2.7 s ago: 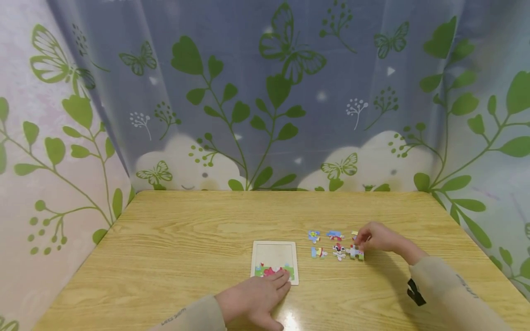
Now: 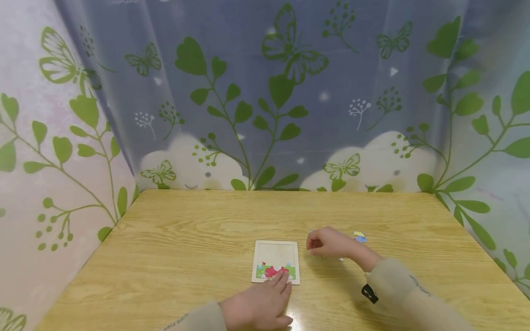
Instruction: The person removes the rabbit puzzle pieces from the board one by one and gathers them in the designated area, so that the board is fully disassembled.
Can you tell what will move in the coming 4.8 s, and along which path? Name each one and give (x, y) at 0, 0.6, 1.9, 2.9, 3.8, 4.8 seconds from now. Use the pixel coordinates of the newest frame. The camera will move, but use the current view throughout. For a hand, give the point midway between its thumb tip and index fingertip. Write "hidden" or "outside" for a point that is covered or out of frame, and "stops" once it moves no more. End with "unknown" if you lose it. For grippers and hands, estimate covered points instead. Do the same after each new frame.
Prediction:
green corner puzzle piece with red spots: (262, 269) (262, 269) (262, 269) (261, 271) (271, 263) (309, 268)
right hand: (307, 247) (278, 250) (263, 257) (263, 259) (272, 250) (308, 254)

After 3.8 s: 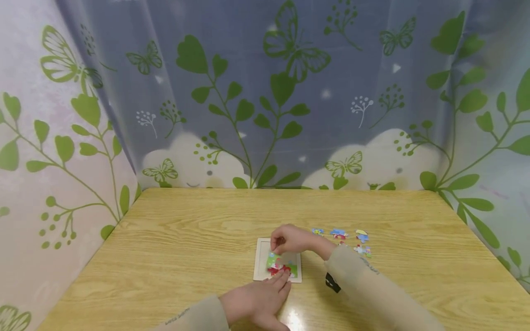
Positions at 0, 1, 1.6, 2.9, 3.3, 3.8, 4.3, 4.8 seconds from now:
green corner puzzle piece with red spots: (273, 261) (311, 266) (322, 269) stops
right hand: (274, 248) (310, 252) (318, 255) (319, 258) (314, 256) (304, 255) (295, 253) (282, 254)

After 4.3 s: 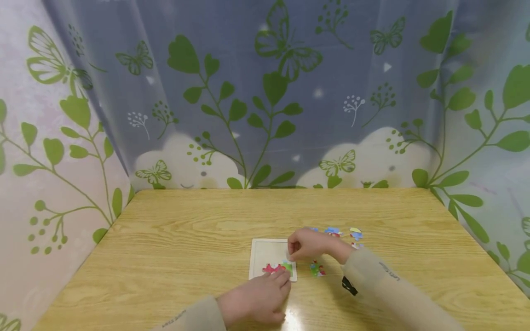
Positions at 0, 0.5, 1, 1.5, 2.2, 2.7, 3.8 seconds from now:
mostly red puzzle piece: (272, 268) (272, 268) (273, 270) (273, 270) (273, 271) (273, 270) (310, 260)
right hand: (290, 252) (277, 254) (271, 259) (269, 260) (269, 261) (269, 259) (305, 248)

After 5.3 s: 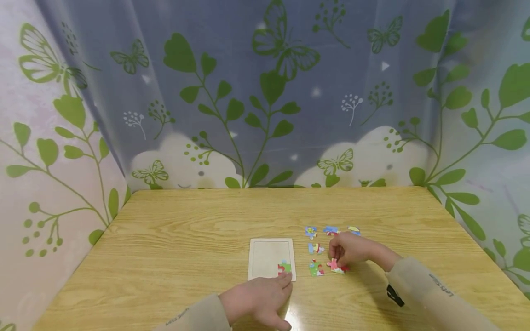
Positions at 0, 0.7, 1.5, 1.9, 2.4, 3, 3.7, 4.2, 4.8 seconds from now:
right hand: (332, 257) (332, 256) (331, 256) (328, 255) (315, 255) (306, 256) (291, 258) (283, 261) unknown

